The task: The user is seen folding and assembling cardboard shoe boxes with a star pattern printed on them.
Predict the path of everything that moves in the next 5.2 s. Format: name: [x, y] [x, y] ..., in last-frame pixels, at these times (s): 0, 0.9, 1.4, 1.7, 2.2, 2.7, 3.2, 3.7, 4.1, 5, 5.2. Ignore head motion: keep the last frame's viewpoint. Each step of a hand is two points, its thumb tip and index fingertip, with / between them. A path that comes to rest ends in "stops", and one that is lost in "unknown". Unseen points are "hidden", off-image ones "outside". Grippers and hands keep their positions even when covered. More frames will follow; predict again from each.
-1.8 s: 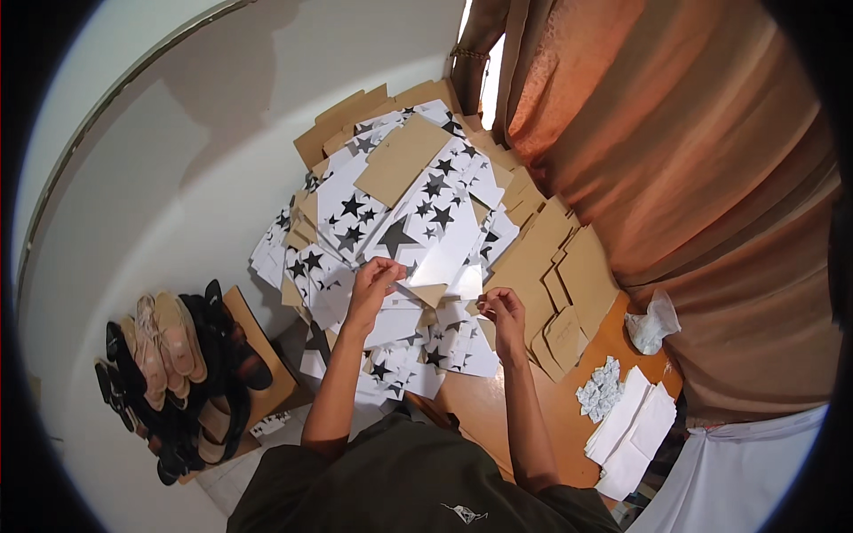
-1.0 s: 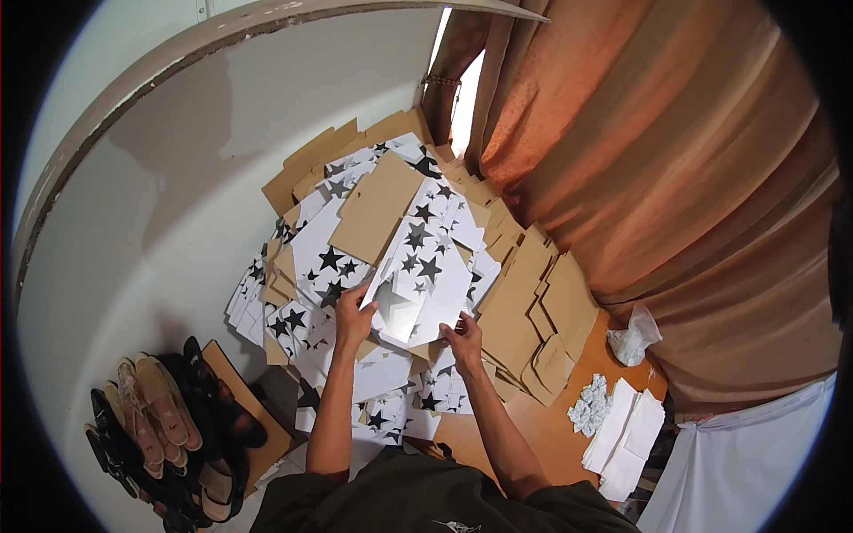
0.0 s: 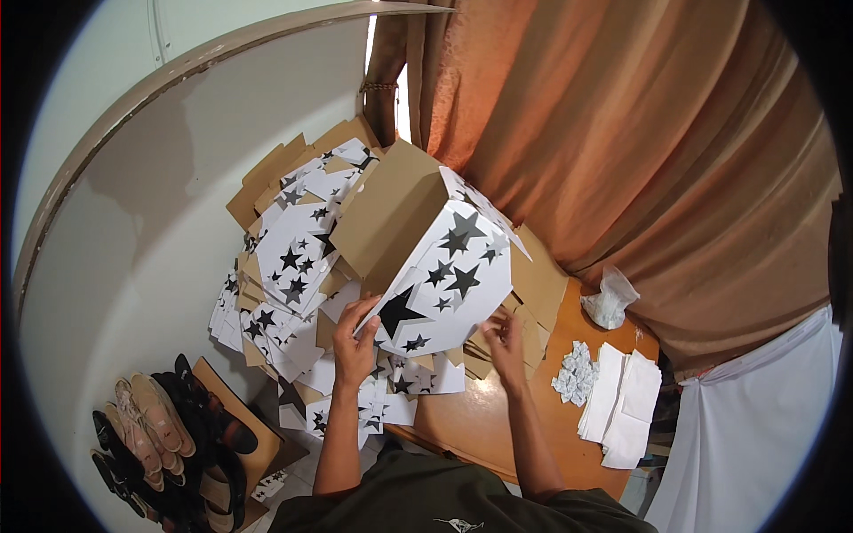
star-patterned cardboard shoe box: [426, 253] [601, 380] [597, 393] [587, 401] [591, 397] [577, 401] [558, 400] [562, 418] [554, 424] [530, 429] [527, 429]
left hand: [377, 318]/[377, 298] [530, 399]/[556, 390] [547, 403]/[545, 388] [528, 388]/[519, 363] [488, 374]/[471, 358] [502, 385]/[479, 353] [509, 403]/[488, 367] [510, 393]/[488, 385] [493, 408]/[486, 395] [474, 407]/[464, 391] [474, 408]/[466, 391]
right hand: [483, 326]/[496, 311] [595, 399]/[615, 377] [602, 404]/[619, 383] [614, 395]/[616, 385] [616, 398]/[616, 390] [615, 413]/[627, 393] [605, 398]/[584, 397] [596, 417]/[590, 410] [585, 418]/[589, 408] [561, 419]/[561, 414] [559, 421]/[559, 414]

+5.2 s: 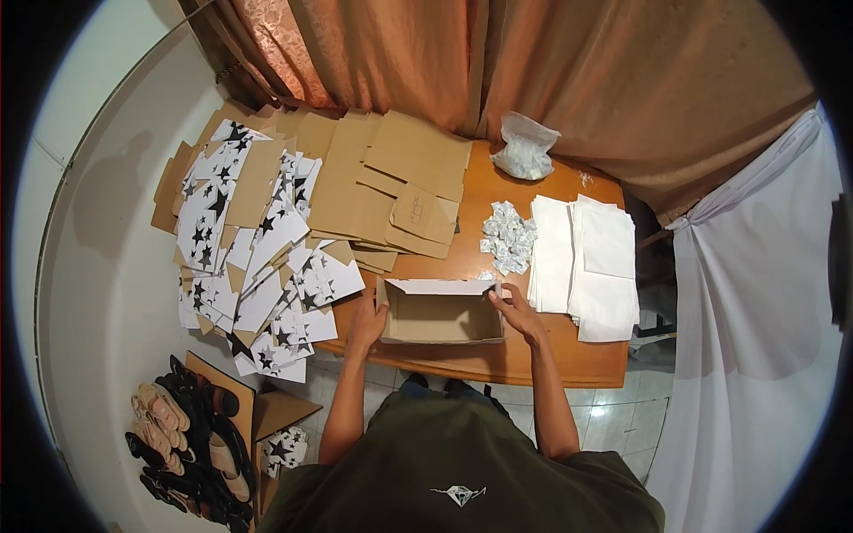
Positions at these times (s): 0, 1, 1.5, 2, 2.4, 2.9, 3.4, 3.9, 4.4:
left hand: [386, 302]/[377, 287] [395, 287]/[382, 277] [409, 289]/[386, 269] [474, 307]/[465, 284] [462, 323]/[460, 299] [459, 313]/[458, 307] [457, 316]/[460, 309] [459, 313]/[462, 302] [457, 312]/[462, 298]
right hand: [490, 294]/[502, 287] [480, 289]/[502, 274] [486, 288]/[506, 270] [483, 325]/[499, 291] [485, 312]/[495, 294] [490, 309]/[496, 300] [486, 312]/[495, 291] [486, 312]/[491, 281] [481, 304]/[499, 271]

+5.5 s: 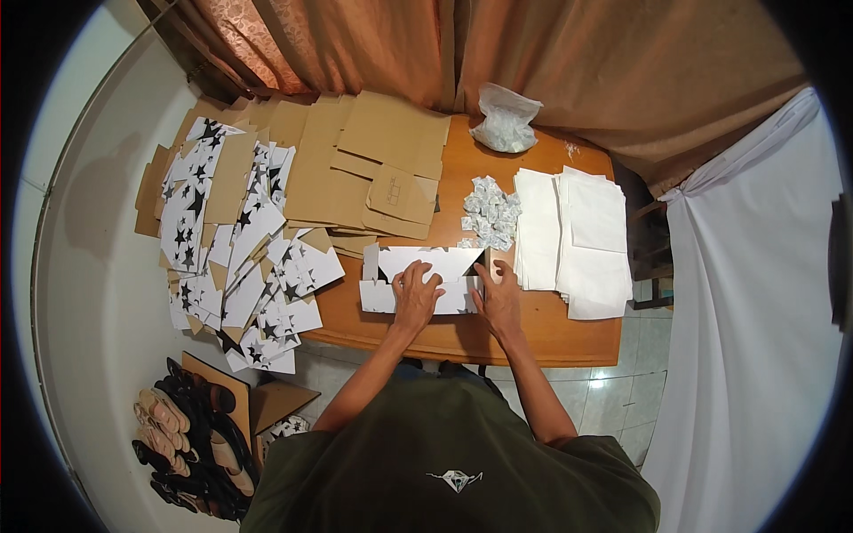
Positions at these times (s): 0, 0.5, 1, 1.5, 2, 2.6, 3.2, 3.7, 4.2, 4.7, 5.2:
left hand: [441, 292]/[438, 282] [430, 278]/[435, 266] [392, 272]/[392, 238] [336, 274]/[344, 252] [347, 280]/[347, 257] [392, 300]/[388, 276] [377, 283]/[390, 269] [393, 280]/[392, 266] [397, 281]/[397, 263] [410, 282]/[404, 265] [459, 299]/[456, 273]
right hand: [476, 290]/[481, 266] [472, 287]/[478, 270] [467, 292]/[479, 284] [456, 312]/[458, 296] [435, 319]/[437, 290] [440, 318]/[443, 290] [414, 309]/[419, 279] [408, 304]/[410, 281] [411, 304]/[410, 283] [474, 281]/[474, 268] [469, 263]/[472, 242]

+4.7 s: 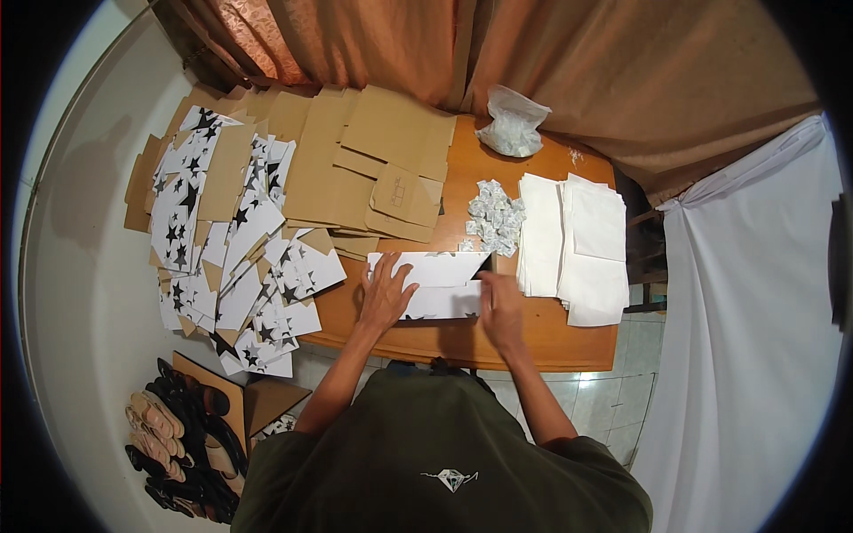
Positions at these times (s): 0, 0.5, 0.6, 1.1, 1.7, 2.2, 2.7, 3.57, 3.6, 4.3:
left hand: [415, 287]/[409, 268] [463, 304]/[461, 278] [465, 307]/[462, 280] [465, 309]/[456, 283] [466, 296]/[452, 284] [456, 283]/[446, 276] [455, 291]/[449, 281] [372, 281]/[354, 269] [378, 283]/[360, 268] [389, 286]/[370, 265]
right hand: [482, 288]/[483, 275] [476, 269]/[478, 247] [472, 271]/[477, 252] [463, 274]/[478, 255] [466, 288]/[479, 264] [468, 286]/[478, 267] [467, 286]/[481, 258] [475, 284]/[499, 264] [475, 284]/[497, 264] [484, 286]/[498, 268]

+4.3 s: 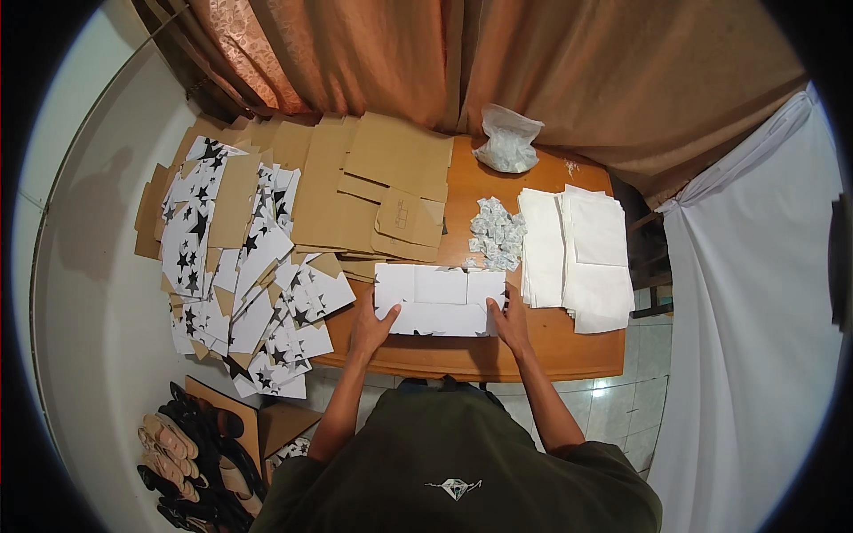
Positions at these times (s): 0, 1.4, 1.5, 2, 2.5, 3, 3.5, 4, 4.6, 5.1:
star-patterned cardboard shoe box: [440, 300] [455, 270] [456, 279] [454, 288] [449, 297] [449, 292] [447, 288] stops
left hand: [397, 306]/[378, 286] [400, 307]/[392, 286] [401, 310]/[393, 295] [410, 315]/[399, 286] [398, 321]/[395, 295] [397, 318]/[391, 299] [396, 315]/[389, 297] [406, 305]/[397, 284] [509, 299]/[504, 283] [516, 292]/[506, 277]
right hand: [489, 300]/[502, 283] [513, 305]/[517, 302] [510, 311]/[515, 309] [501, 315]/[507, 293] [500, 325]/[500, 302] [505, 321]/[506, 305] [502, 317]/[505, 302] [507, 314]/[513, 300] [530, 297]/[533, 286] [533, 295]/[531, 285]

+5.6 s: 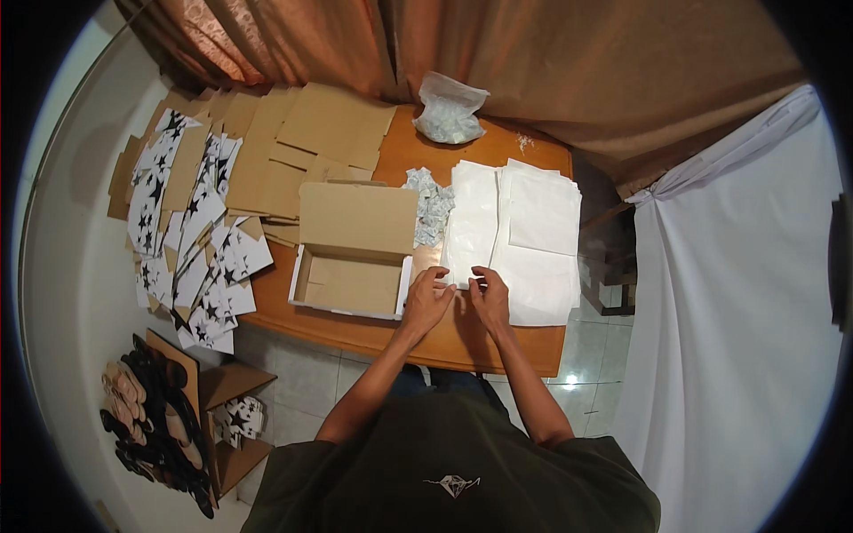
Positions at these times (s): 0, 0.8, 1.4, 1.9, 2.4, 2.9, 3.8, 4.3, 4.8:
small silica gel packet: hidden hidden [437, 227] [442, 226] [459, 259] [402, 290] [368, 275] [351, 267] [351, 267]
left hand: [452, 286]/[444, 272] [441, 248]/[429, 243] [436, 231]/[423, 224] [440, 226]/[431, 223] [452, 264]/[448, 255] [392, 291]/[391, 285] [341, 281]/[342, 271] [330, 251]/[333, 246] [312, 193]/[306, 182]
right hand: [472, 280]/[475, 270] [458, 234]/[457, 226] [443, 223]/[442, 216] [449, 226]/[448, 222] [467, 261]/[468, 252] [406, 288]/[408, 280] [367, 282]/[372, 271] [372, 265]/[376, 256] [408, 210]/[416, 196]

